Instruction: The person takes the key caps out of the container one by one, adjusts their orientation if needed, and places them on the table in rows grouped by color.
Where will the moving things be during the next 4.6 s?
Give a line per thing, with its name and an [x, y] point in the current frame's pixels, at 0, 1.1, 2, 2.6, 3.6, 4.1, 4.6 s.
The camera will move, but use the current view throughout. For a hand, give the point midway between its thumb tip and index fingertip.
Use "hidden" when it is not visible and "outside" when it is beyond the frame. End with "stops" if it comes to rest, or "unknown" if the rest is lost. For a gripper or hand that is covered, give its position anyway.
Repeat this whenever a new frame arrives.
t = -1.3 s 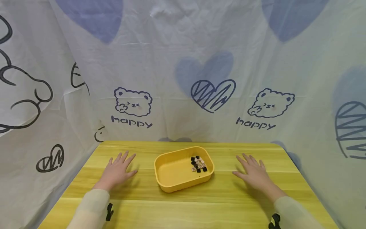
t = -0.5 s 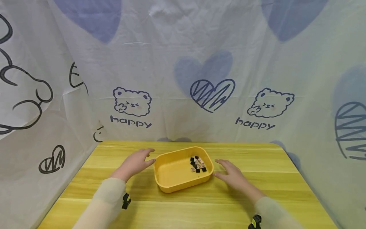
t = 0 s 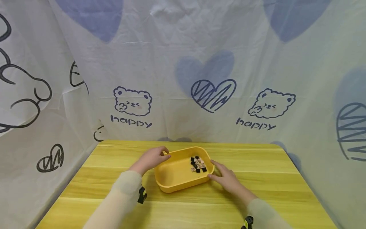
pale pink keycap: [193, 170] [193, 170] [194, 169] hidden [194, 162] [198, 169] [207, 186]
left hand: [170, 153] [193, 161] [193, 167] [191, 167] [193, 161] [196, 168] [204, 182]

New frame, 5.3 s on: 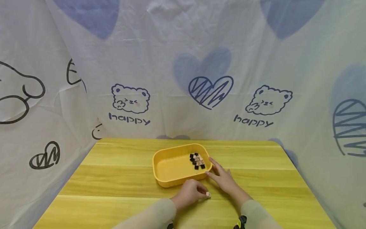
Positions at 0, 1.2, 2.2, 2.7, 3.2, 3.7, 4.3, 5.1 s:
left hand: [207, 191] [203, 192] [203, 179] [199, 160] [198, 157] [198, 159] [199, 164] [199, 165]

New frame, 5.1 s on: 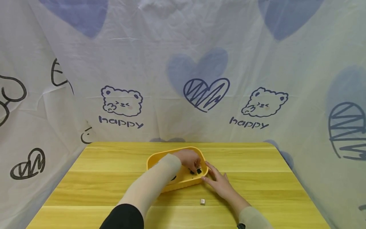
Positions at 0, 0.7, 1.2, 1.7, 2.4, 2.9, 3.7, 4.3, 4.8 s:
pale pink keycap: hidden hidden hidden [192, 165] [197, 173] [198, 187] [195, 197] stops
left hand: [195, 168] [193, 168] [194, 166] [192, 165] [196, 171] [198, 184] [195, 194] [194, 196] [193, 197]

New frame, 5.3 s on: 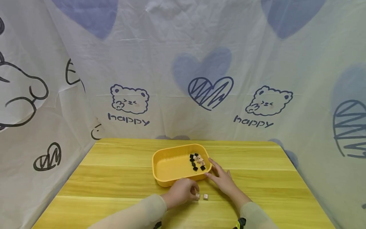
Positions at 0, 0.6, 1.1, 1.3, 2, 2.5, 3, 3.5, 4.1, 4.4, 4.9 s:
pale pink keycap: hidden hidden hidden hidden hidden hidden hidden [197, 159] [198, 162] [196, 165] [195, 172]
left hand: [197, 192] [197, 178] [195, 164] [194, 162] [196, 155] [196, 158] [196, 159] [197, 158] [199, 161] [197, 164] [196, 170]

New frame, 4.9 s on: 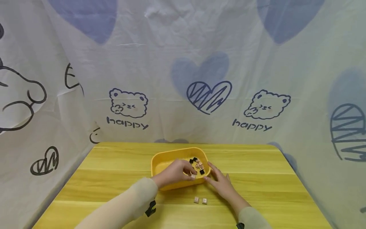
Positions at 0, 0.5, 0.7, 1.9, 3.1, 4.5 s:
pale pink keycap: [193, 176] [193, 191] [191, 195] [188, 198] stops
left hand: [194, 174] [193, 187] [192, 192] [190, 195] [192, 185] [193, 162]

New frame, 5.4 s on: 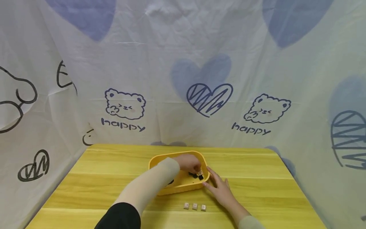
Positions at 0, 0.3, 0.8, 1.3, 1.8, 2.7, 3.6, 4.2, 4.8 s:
pale pink keycap: hidden hidden hidden [192, 169] [193, 177] [178, 197] [178, 204] stops
left hand: [195, 170] [194, 169] [193, 165] [193, 166] [192, 176] [177, 194] [178, 200] [178, 200] [180, 196]

